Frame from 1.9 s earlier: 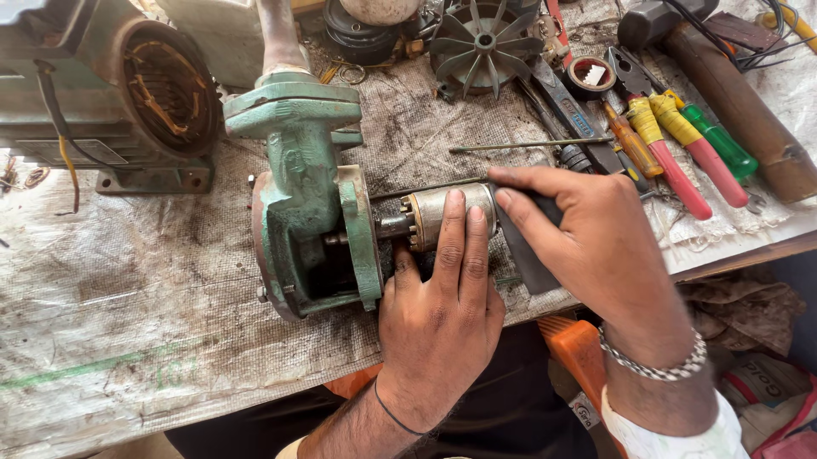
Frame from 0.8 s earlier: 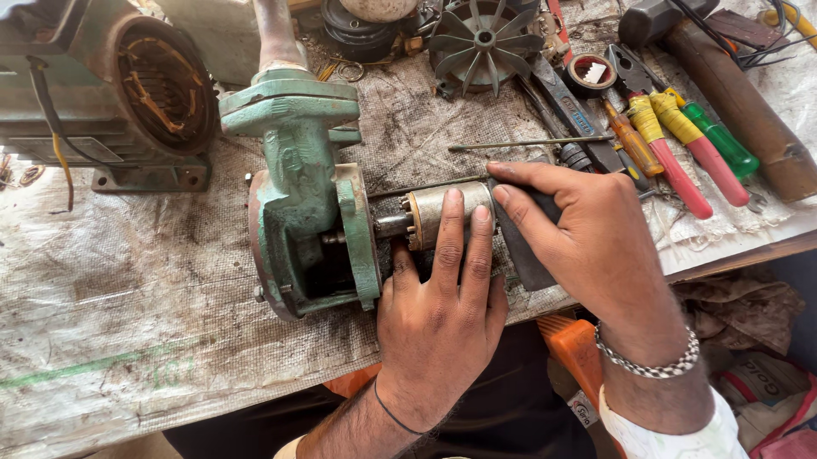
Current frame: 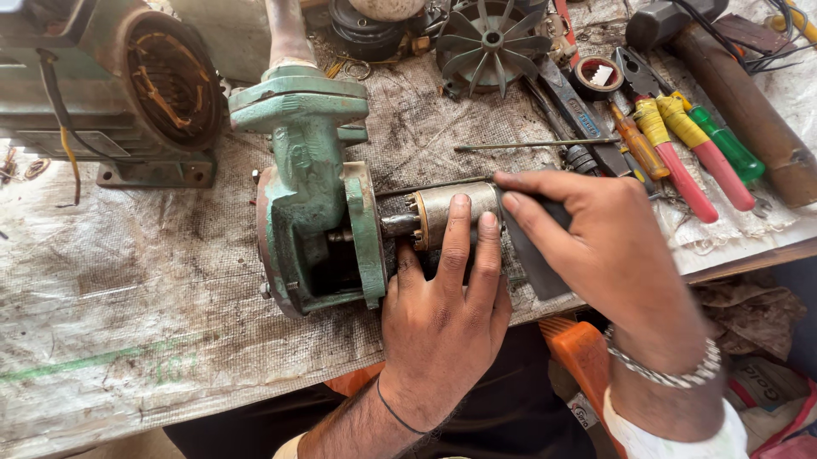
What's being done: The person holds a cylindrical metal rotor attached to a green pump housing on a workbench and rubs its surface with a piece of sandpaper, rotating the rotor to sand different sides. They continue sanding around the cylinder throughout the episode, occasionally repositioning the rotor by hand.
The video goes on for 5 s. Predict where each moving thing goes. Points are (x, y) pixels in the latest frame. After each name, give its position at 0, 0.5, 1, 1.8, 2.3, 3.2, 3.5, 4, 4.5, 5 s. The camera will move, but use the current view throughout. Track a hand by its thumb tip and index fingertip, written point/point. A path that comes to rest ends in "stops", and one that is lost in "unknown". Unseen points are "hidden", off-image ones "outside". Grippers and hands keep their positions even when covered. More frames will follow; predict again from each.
cylindrical metal rotor: (457, 214) (498, 195) (496, 193) (503, 188) (499, 183) (507, 187) (507, 186) (516, 186) stops
dark gray sandpaper piece: (540, 245) (576, 209) (583, 221) (592, 220) (581, 196) (592, 214) (584, 210) (605, 214) (605, 214) (591, 197)
left hand: (492, 277)/(486, 215) (534, 260)/(531, 200) (533, 259)/(529, 197) (542, 256)/(538, 198) (538, 244)/(532, 178) (542, 251)/(539, 194) (543, 248)/(542, 181) (554, 253)/(554, 180) stops
right hand: (500, 193)/(492, 165) (555, 168)/(550, 142) (556, 177)/(544, 154) (565, 176)/(550, 153) (560, 144)/(552, 118) (559, 167)/(551, 140) (563, 172)/(553, 147) (575, 166)/(567, 138) (570, 166)/(558, 143) (572, 153)/(561, 130)

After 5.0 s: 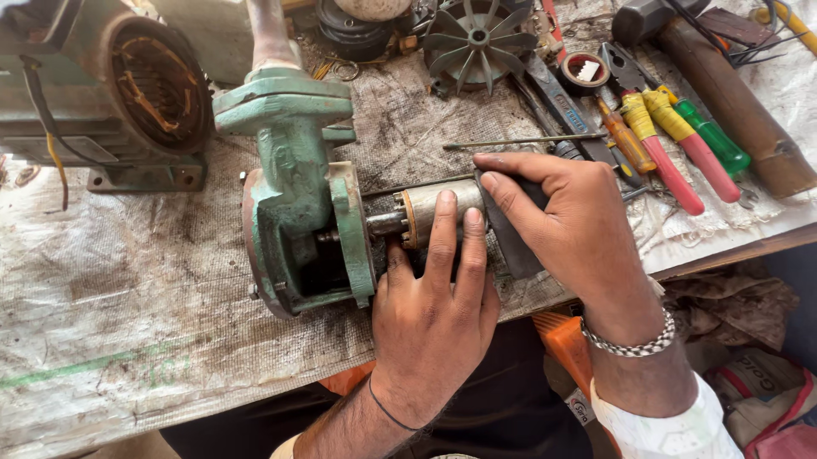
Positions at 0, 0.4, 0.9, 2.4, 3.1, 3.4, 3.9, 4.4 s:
dark gray sandpaper piece: (513, 224) (521, 227) (530, 230) (525, 233) (530, 233) (540, 249) (559, 228) (533, 235)
right hand: (494, 182)/(487, 159) (497, 184)/(494, 158) (505, 185)/(498, 157) (496, 184)/(491, 157) (501, 184)/(496, 158) (499, 195)/(489, 171) (551, 196)/(545, 172) (499, 185)/(492, 158)

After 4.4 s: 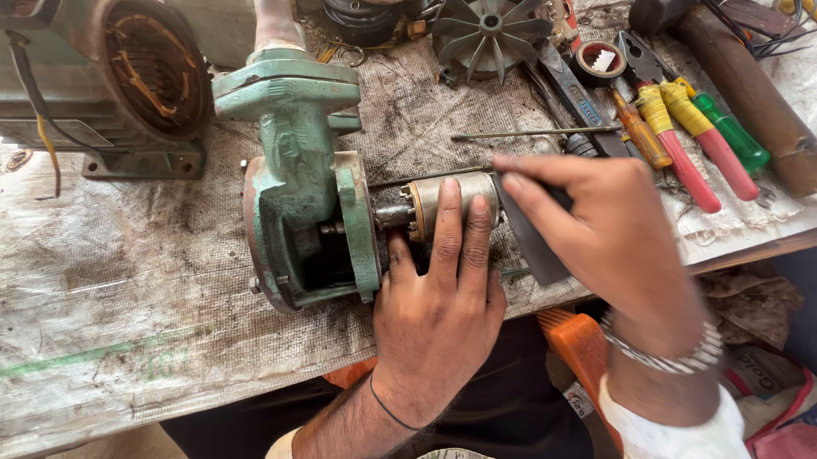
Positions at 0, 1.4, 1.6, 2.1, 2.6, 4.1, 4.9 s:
dark gray sandpaper piece: (536, 229) (545, 234) (544, 231) (549, 234) (539, 218) (549, 227) (555, 237)
left hand: (485, 269)/(474, 197) (501, 276)/(470, 205) (502, 274)/(474, 202) (516, 279)/(470, 219) (520, 273)/(472, 215) (510, 284)/(477, 202) (508, 279)/(491, 213)
right hand: (503, 179)/(496, 152) (514, 189)/(507, 157) (512, 184)/(503, 152) (520, 188)/(513, 156) (516, 167)/(511, 140) (521, 181)/(512, 152) (521, 194)/(512, 167)

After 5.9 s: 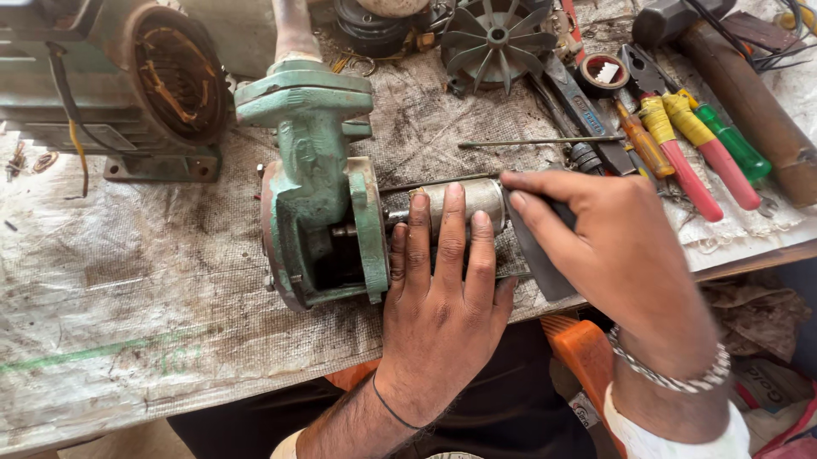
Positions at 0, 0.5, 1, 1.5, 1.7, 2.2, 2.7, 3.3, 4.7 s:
dark gray sandpaper piece: (543, 245) (538, 232) (533, 227) (549, 248) (534, 224) (553, 252) (535, 221) (551, 248) (549, 245)
right hand: (513, 197)/(508, 173) (521, 189)/(516, 166) (517, 181)/(516, 156) (512, 198)/(508, 173) (521, 177)/(516, 151) (517, 203)/(507, 179) (514, 166)/(513, 138) (516, 198)/(511, 174) (517, 197)/(513, 174)

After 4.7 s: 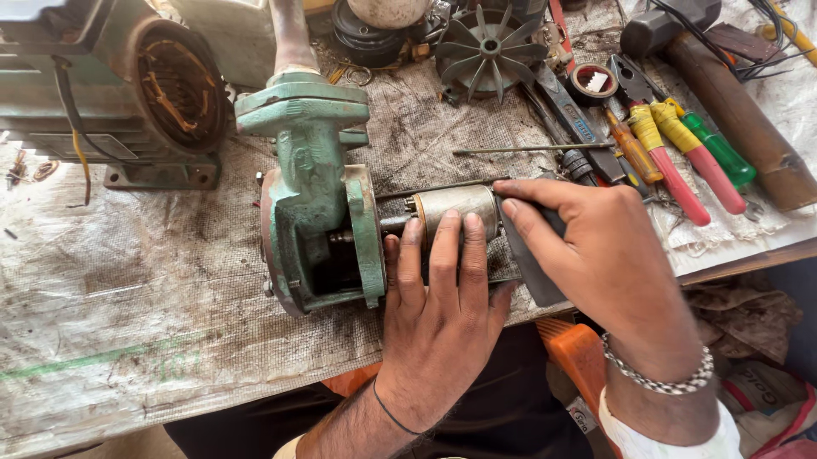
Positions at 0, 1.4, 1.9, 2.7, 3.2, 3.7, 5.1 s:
dark gray sandpaper piece: (536, 251) (535, 248) (527, 232) (530, 231) (543, 253) (527, 226) (527, 224)
right hand: (505, 205)/(501, 182) (508, 209)/(499, 185) (508, 187)/(504, 161) (516, 190)/(512, 166) (514, 206)/(504, 185) (513, 175)/(506, 153) (512, 170)/(508, 145)

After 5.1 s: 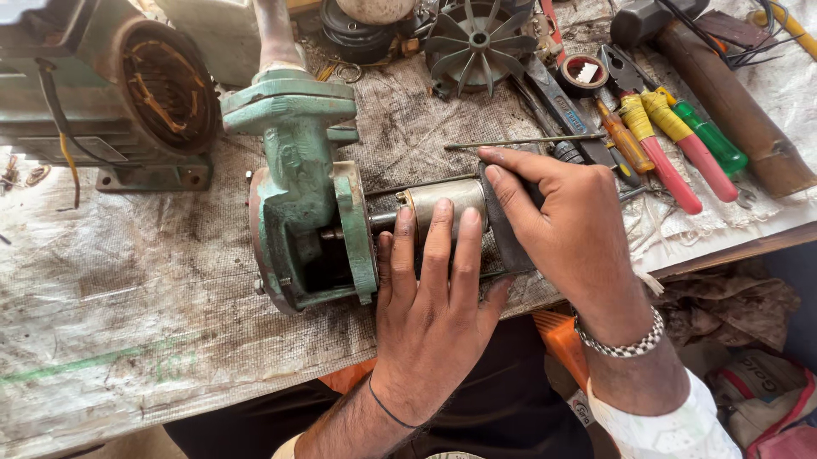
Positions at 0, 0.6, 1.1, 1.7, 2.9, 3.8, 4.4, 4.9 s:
dark gray sandpaper piece: (512, 218) (598, 236) (541, 218) (538, 231) (529, 248) (531, 257) (528, 249) (657, 211)
right hand: (496, 165)/(492, 141) (569, 186)/(566, 159) (512, 177)/(509, 144) (509, 194)/(508, 164) (494, 208)/(497, 183) (501, 214)/(503, 185) (487, 197)/(489, 172) (636, 171)/(650, 138)

